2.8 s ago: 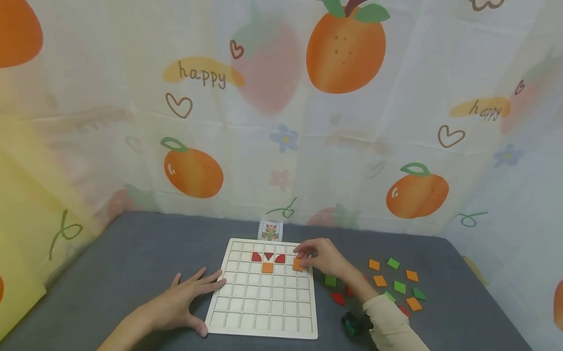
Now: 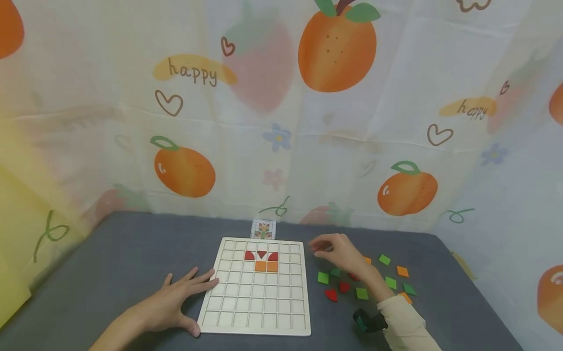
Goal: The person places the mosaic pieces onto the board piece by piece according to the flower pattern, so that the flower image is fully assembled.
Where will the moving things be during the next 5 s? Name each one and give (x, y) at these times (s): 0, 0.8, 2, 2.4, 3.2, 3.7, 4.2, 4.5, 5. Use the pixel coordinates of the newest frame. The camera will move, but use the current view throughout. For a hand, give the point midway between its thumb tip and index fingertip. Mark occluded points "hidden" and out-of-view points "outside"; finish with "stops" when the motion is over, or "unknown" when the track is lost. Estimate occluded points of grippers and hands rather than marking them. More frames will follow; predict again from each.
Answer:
orange square tile: (367, 260) hidden (360, 261) (345, 257) (318, 255) (299, 254) (278, 256) (268, 259) (254, 263)
right hand: (307, 250) (351, 253) (351, 254) (338, 249) (310, 249) (292, 248) (272, 249) (261, 251) (247, 257)

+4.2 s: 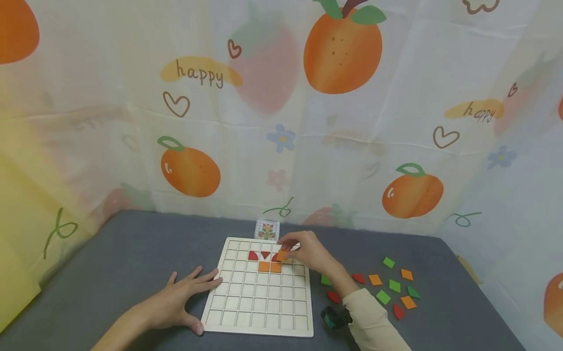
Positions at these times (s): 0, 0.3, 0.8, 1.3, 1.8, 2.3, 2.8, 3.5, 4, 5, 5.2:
orange square tile: (281, 256) (272, 259) (258, 263) (252, 265) stops
right hand: (276, 250) (265, 252) (250, 257) (245, 260) (245, 260) (246, 260) (247, 259) (289, 248) (328, 251) (386, 262) (393, 268)

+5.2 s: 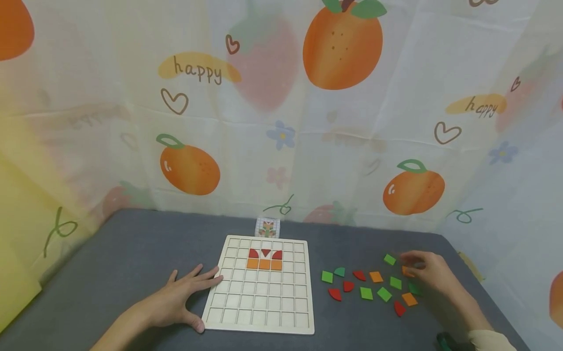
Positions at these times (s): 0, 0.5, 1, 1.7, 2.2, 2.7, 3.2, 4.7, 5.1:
orange square tile: (408, 271) (410, 271) (400, 268) (367, 260) (342, 252) (314, 254) (289, 259) (263, 276) (263, 276)
right hand: (394, 265) (400, 270) (391, 262) (360, 254) (335, 247) (306, 248) (281, 255) (256, 268) (256, 269)

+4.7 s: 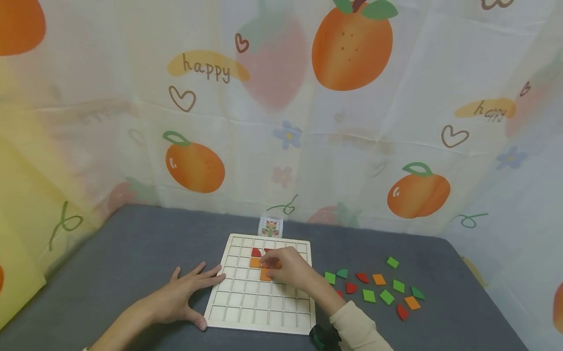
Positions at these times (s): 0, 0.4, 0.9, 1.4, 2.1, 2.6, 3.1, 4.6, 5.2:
dark green quarter-circle tile: (342, 274) (342, 274) (342, 274) (342, 274) (342, 274) (343, 273) (344, 270) (302, 268) (282, 274)
right hand: (258, 267) (258, 268) (259, 268) (284, 263) (332, 266) (334, 272) (336, 266) (294, 262) (274, 267)

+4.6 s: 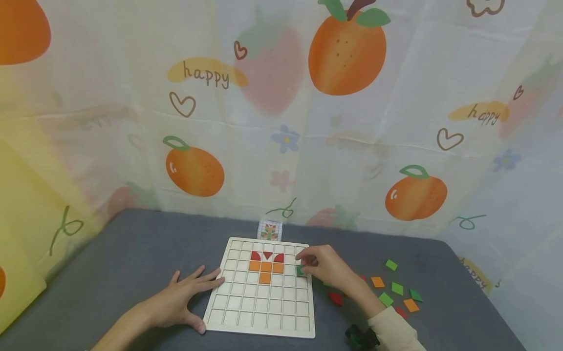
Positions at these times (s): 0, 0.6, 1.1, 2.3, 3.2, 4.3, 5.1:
dark green quarter-circle tile: (301, 271) (281, 277) stops
right hand: (293, 265) (273, 270) (269, 272) (291, 264) (363, 269) (405, 291) (399, 283)

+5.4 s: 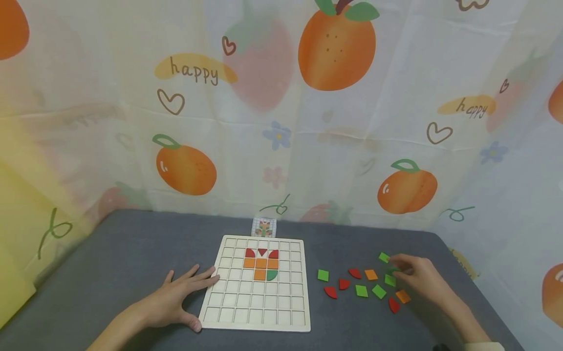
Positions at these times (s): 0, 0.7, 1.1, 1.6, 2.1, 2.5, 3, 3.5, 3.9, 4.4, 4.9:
dark green quarter-circle tile: (393, 271) (362, 263) (350, 260) (333, 253) (312, 254) (294, 262) (273, 263) (253, 269) (247, 272) stops
right hand: (382, 268) (355, 259) (343, 254) (324, 249) (303, 251) (286, 255) (267, 257) (247, 262) (240, 266) stops

